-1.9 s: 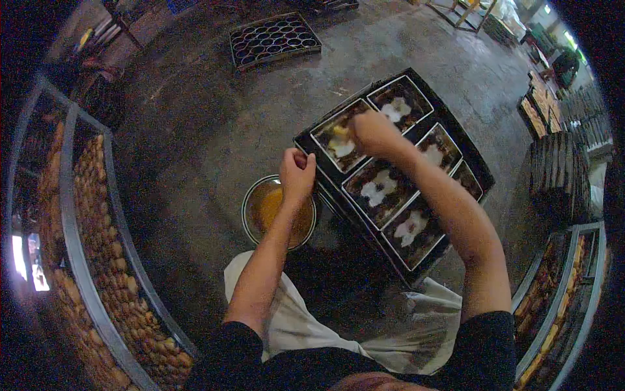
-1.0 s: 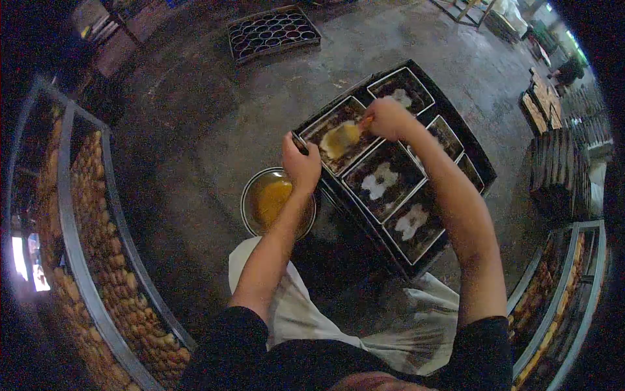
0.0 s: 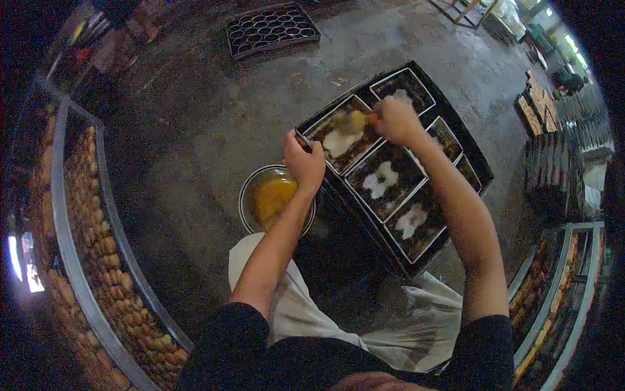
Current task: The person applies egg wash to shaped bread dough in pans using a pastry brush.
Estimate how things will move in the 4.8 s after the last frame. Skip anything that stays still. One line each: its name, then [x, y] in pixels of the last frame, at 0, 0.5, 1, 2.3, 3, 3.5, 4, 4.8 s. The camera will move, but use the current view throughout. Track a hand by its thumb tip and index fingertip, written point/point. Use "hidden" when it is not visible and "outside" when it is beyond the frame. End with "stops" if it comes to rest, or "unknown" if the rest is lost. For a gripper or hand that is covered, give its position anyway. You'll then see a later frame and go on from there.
yellow-handled pastry brush: [361, 119] [356, 138] [359, 143] [294, 211] [390, 190] [379, 172] [386, 171] [390, 186]
left hand: [314, 141]/[297, 131] [314, 143]/[296, 132] [314, 142]/[294, 131] [238, 163]/[232, 159] [300, 147]/[279, 139] [347, 181]/[317, 159] stops
right hand: [376, 119]/[381, 120] [369, 129]/[378, 130] [366, 132]/[379, 129] [305, 212]/[310, 209] [421, 207]/[420, 224] [392, 169]/[401, 172] [402, 175]/[405, 173] [395, 190]/[402, 190]

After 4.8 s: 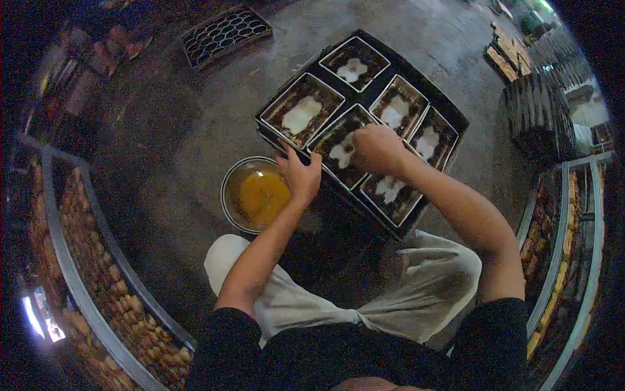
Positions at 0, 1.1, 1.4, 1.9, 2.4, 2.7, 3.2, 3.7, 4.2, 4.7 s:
yellow-handled pastry brush: [352, 150] [347, 133] [345, 134] [269, 193] [274, 198] [287, 207] [401, 166] [409, 167] [414, 158] [405, 156]
left hand: [314, 154]/[278, 141] [315, 156]/[281, 140] [292, 147]/[275, 143] [217, 164]/[211, 165] [217, 161]/[211, 162] [232, 146]/[225, 148] [300, 130]/[294, 119] [365, 185]/[367, 181] stops
right hand: [357, 153]/[365, 151] [358, 130]/[369, 132] [367, 131]/[375, 133] [270, 196]/[278, 196] [279, 196]/[285, 195] [300, 205]/[299, 208] [433, 180]/[433, 197] [421, 170]/[422, 172] [424, 172]/[427, 172] [418, 171]/[419, 167]

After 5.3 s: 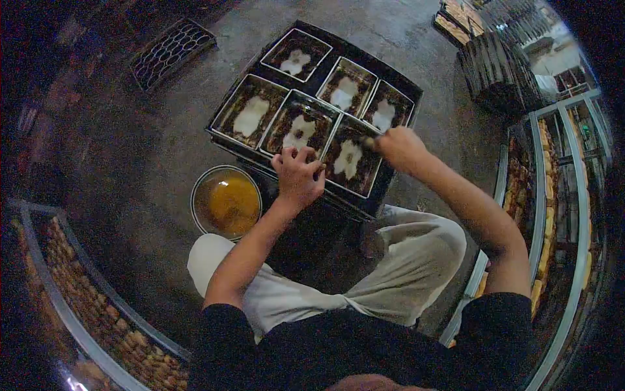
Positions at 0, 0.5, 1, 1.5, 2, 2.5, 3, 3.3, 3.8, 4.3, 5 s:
yellow-handled pastry brush: [369, 143] [369, 144] [374, 160] [348, 137] [363, 159] [278, 164] [237, 216] [235, 210] [238, 195] [364, 90] [399, 101]
left hand: [321, 172]/[319, 168] [320, 172]/[318, 168] [320, 173]/[318, 167] [321, 172]/[318, 166] [320, 172]/[319, 166] [224, 148]/[226, 140] [175, 207]/[172, 199] [176, 204]/[173, 196] [161, 156]/[158, 151] [264, 116]/[252, 111] [395, 123]/[374, 104]
right hand: [381, 152]/[387, 150] [385, 152]/[388, 151] [379, 160]/[390, 161] [356, 147]/[363, 146] [381, 157]/[388, 156] [302, 158]/[310, 156] [232, 216]/[236, 214] [234, 201]/[239, 200] [265, 185]/[266, 194] [400, 101]/[387, 111] [413, 105]/[413, 107]

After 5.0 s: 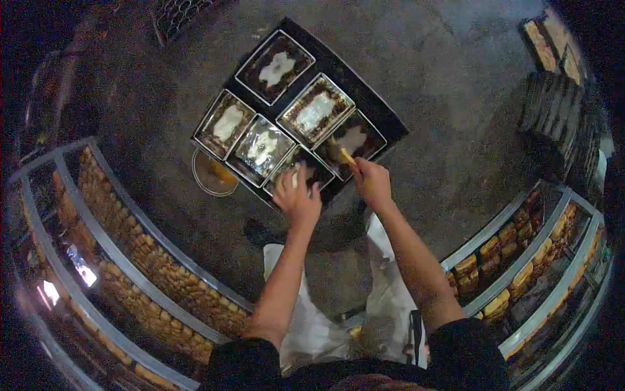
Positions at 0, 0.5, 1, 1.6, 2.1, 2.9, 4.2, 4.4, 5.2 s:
yellow-handled pastry brush: [345, 154] [328, 165] [352, 136] [360, 136] [363, 149] [371, 139] [355, 146] [359, 142] [210, 184]
left hand: [314, 186]/[299, 167] [319, 176]/[312, 155] [326, 170]/[317, 149] [330, 165]/[317, 149] [336, 170]/[317, 149] [339, 172]/[317, 149] [339, 173]/[316, 150] [337, 174]/[318, 153] [219, 235]/[212, 228]
right hand: [356, 165]/[360, 163] [341, 177]/[344, 178] [356, 149]/[363, 153] [369, 146]/[375, 148] [374, 164]/[375, 163] [372, 155]/[374, 151] [373, 155]/[367, 149] [373, 148]/[375, 145] [210, 185]/[215, 181]

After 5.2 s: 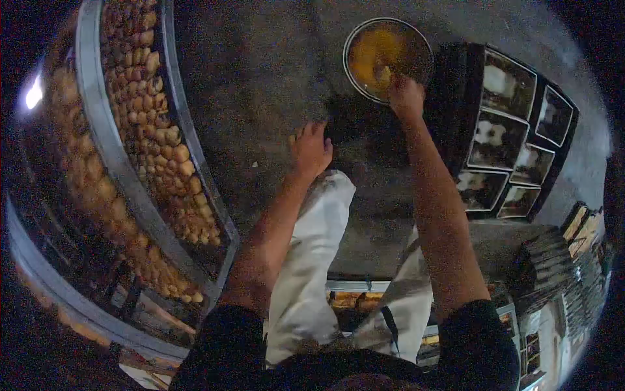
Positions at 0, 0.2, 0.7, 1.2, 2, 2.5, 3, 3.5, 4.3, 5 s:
yellow-handled pastry brush: [386, 75] [381, 78] [393, 87] [508, 143] [542, 177] [535, 177] [539, 185] [535, 189] [553, 175] [535, 189]
left hand: [327, 141]/[322, 122] [335, 127]/[330, 106] [343, 124]/[338, 107] [415, 157]/[411, 136] [516, 184]/[531, 149] [516, 185]/[531, 150] [518, 185]/[532, 150] [517, 182]/[530, 149] [516, 183]/[531, 150] [497, 183]/[508, 155]
right hand: [391, 79]/[393, 78] [382, 79]/[385, 75] [407, 102]/[408, 100] [518, 181]/[508, 167] [544, 191]/[543, 186] [535, 192]/[536, 185] [543, 198]/[543, 191] [536, 204]/[537, 199] [548, 190]/[551, 182] [539, 214]/[533, 207]

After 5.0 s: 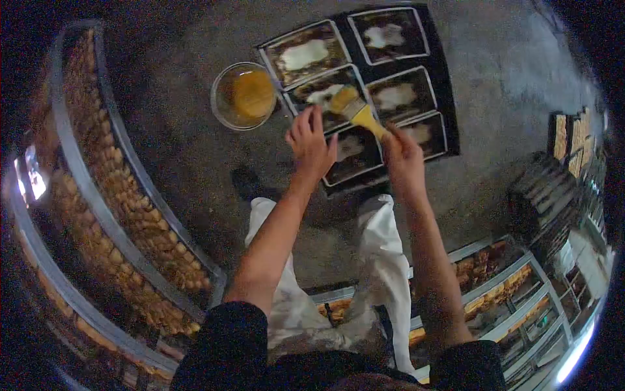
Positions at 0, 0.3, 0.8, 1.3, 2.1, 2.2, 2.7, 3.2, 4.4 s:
yellow-handled pastry brush: [361, 114] [251, 129] [261, 110] [264, 118] [391, 49] [400, 42] [406, 30] [374, 29] [405, 43]
left hand: [335, 136]/[317, 107] [234, 165]/[220, 147] [215, 162]/[212, 154] [231, 176]/[228, 171] [336, 77]/[322, 43] [361, 70]/[347, 29] [374, 62]/[370, 13] [371, 60]/[366, 10] [372, 63]/[355, 8]
right hand: [387, 135]/[383, 132] [266, 138]/[270, 134] [260, 111]/[268, 111] [272, 128]/[278, 124] [415, 75]/[404, 74] [418, 62]/[414, 63] [422, 36]/[419, 35] [388, 38]/[384, 34] [424, 52]/[422, 50]

